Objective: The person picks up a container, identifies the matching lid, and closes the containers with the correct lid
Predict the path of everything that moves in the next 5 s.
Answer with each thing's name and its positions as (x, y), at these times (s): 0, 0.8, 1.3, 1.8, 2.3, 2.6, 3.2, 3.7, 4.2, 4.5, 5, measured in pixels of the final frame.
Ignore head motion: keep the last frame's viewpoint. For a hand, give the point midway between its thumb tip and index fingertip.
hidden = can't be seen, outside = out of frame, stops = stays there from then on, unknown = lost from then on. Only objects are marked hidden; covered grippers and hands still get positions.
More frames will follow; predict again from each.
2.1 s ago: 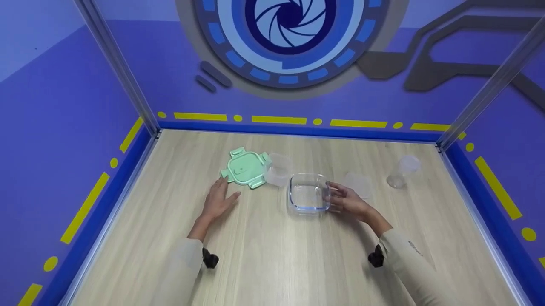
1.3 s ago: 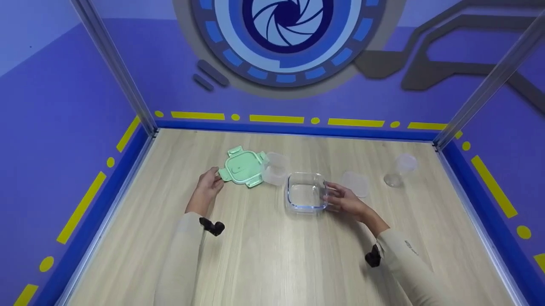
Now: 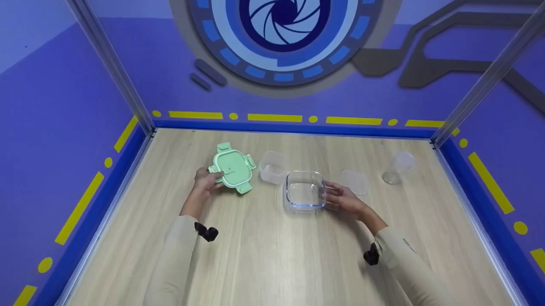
mint green lid with locking flaps: (232, 168) (254, 143) (287, 171) (288, 171) (304, 179) (306, 185) (304, 195) stops
square clear glass container: (305, 191) (302, 196) (302, 196) (303, 196) (303, 201) (303, 205) hidden hidden hidden hidden hidden
left hand: (223, 173) (244, 155) (276, 176) (278, 176) (291, 182) (292, 188) (284, 202) (298, 199) stops
right hand: (326, 192) (324, 197) (325, 196) (324, 197) (325, 197) (324, 197) (327, 205) stops

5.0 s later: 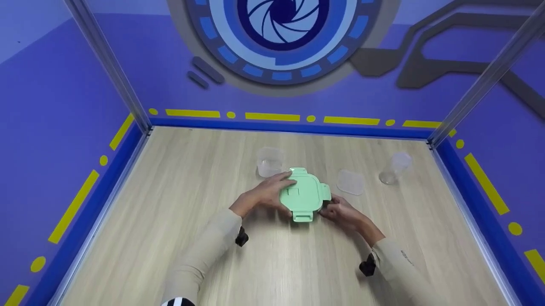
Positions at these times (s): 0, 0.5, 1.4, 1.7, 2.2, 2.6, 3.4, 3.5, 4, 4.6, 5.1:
left hand: (297, 201) (308, 201) unknown
right hand: (323, 205) (328, 193) (321, 202) (321, 203) (318, 203) (318, 200) (321, 190) (321, 190) (317, 191) (321, 204) (319, 206)

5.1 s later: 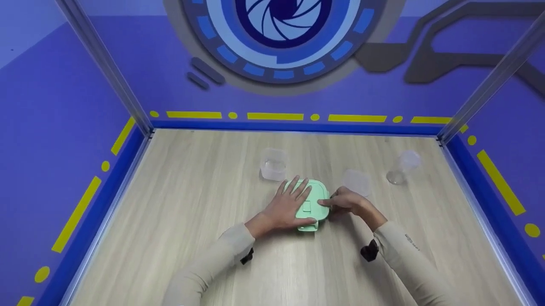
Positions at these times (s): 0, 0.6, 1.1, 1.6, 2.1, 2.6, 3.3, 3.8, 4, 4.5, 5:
right hand: (325, 209) (323, 208) (323, 208) (320, 207) (324, 205) (329, 196) (322, 195) (323, 198) (324, 199) (321, 197) (324, 208)

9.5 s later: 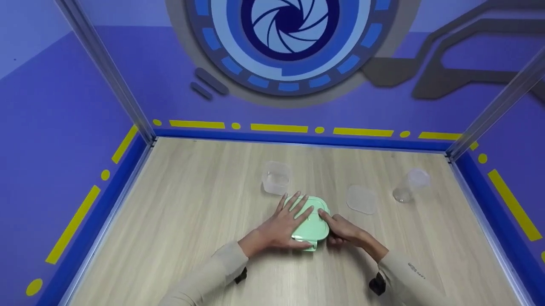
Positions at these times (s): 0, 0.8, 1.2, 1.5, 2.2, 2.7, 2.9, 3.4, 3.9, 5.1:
right hand: (325, 226) (322, 226) (323, 221) (325, 215) (327, 209) (330, 220) (330, 227) (326, 227) (326, 227) (330, 224)

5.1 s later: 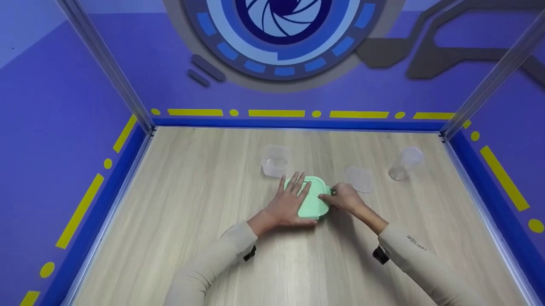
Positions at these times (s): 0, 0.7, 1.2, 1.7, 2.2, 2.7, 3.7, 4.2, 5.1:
mint green lid with locking flaps: (311, 197) (309, 196) (309, 197) (311, 197) (310, 197) (308, 197) (308, 197) (306, 197) (313, 184)
right hand: (328, 202) (324, 201) (324, 201) (325, 203) (323, 202) (320, 200) (324, 203) (324, 202) (337, 187)

